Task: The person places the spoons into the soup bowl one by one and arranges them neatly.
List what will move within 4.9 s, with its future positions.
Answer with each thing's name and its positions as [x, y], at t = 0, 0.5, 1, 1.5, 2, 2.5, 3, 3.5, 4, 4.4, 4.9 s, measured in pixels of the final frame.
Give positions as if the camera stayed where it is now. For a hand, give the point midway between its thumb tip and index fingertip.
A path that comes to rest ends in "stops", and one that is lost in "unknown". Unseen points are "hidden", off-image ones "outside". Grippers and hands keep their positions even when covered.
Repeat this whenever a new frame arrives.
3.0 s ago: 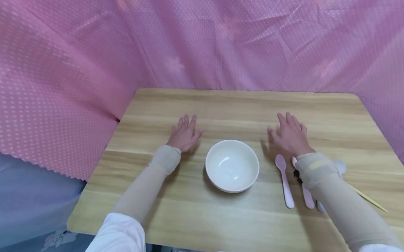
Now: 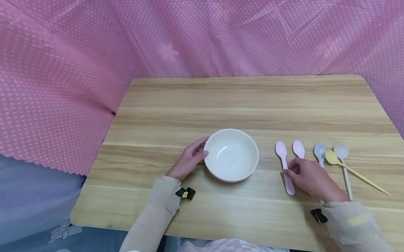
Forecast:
pink plastic spoon: [285, 168] [285, 168] [285, 168] [282, 167] [282, 158] [287, 147] [281, 143] [266, 148] [257, 151] [251, 152] [250, 152]
right hand: [282, 171] [282, 175] [282, 175] [281, 175] [286, 161] [292, 149] [287, 145] [272, 148] [261, 151] [257, 152] [254, 151]

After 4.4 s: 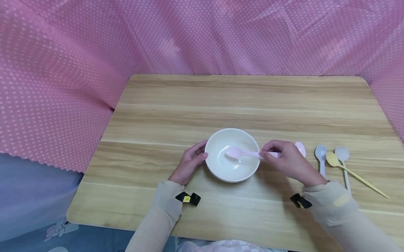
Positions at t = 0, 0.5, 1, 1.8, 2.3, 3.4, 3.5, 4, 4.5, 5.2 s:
pink plastic spoon: [252, 154] [251, 154] [251, 155] [246, 157] stops
right hand: [258, 154] [255, 153] [254, 154] [254, 154] [257, 151] [271, 152] [272, 153] [276, 162] [283, 165] [295, 166]

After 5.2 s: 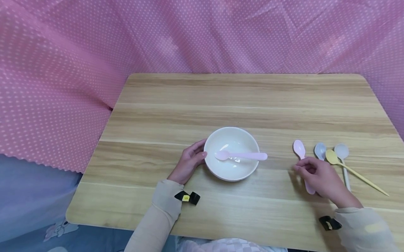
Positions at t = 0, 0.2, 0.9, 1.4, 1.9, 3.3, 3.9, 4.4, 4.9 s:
pink plastic spoon: [305, 167] [305, 167] [305, 167] [305, 167] [304, 167] [301, 165] [300, 163] [301, 159] [300, 154]
right hand: [291, 166] [294, 168] [303, 173] [306, 175] [303, 176] [300, 172] [300, 170] [302, 164] [305, 159]

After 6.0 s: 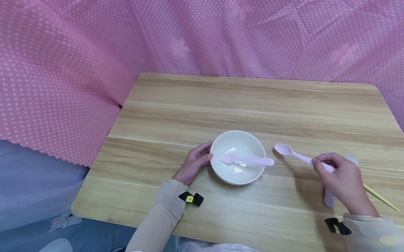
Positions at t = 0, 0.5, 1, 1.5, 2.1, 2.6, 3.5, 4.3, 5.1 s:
pink plastic spoon: [304, 159] [301, 157] [299, 155] [296, 154] [289, 153] [277, 155] [260, 160] [250, 161] [246, 164]
right hand: [312, 161] [308, 160] [307, 158] [303, 156] [296, 156] [284, 157] [266, 160] [257, 162] [252, 166]

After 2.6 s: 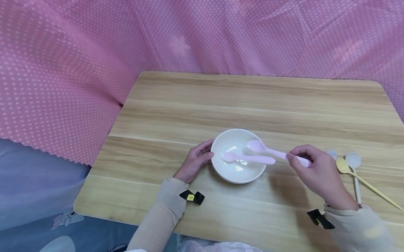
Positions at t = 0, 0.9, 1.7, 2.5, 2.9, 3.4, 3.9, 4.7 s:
pink plastic spoon: [278, 154] [261, 158] [250, 159] [247, 162] stops
right hand: [285, 156] [267, 158] [257, 161] [253, 165] [251, 166] [252, 164] [262, 161] [290, 166]

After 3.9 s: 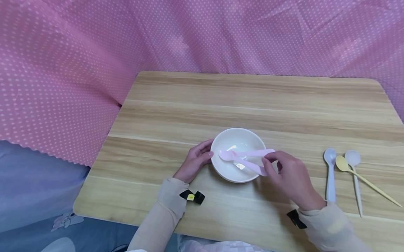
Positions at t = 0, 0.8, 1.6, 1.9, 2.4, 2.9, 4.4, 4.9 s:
blue-gray plastic spoon: [331, 176] [331, 176] [331, 176] [331, 176] [331, 176] [331, 176] [320, 170] [314, 163]
right hand: [261, 160] [289, 166] [307, 171] [312, 173] [326, 178] [329, 185] [321, 181] [319, 172]

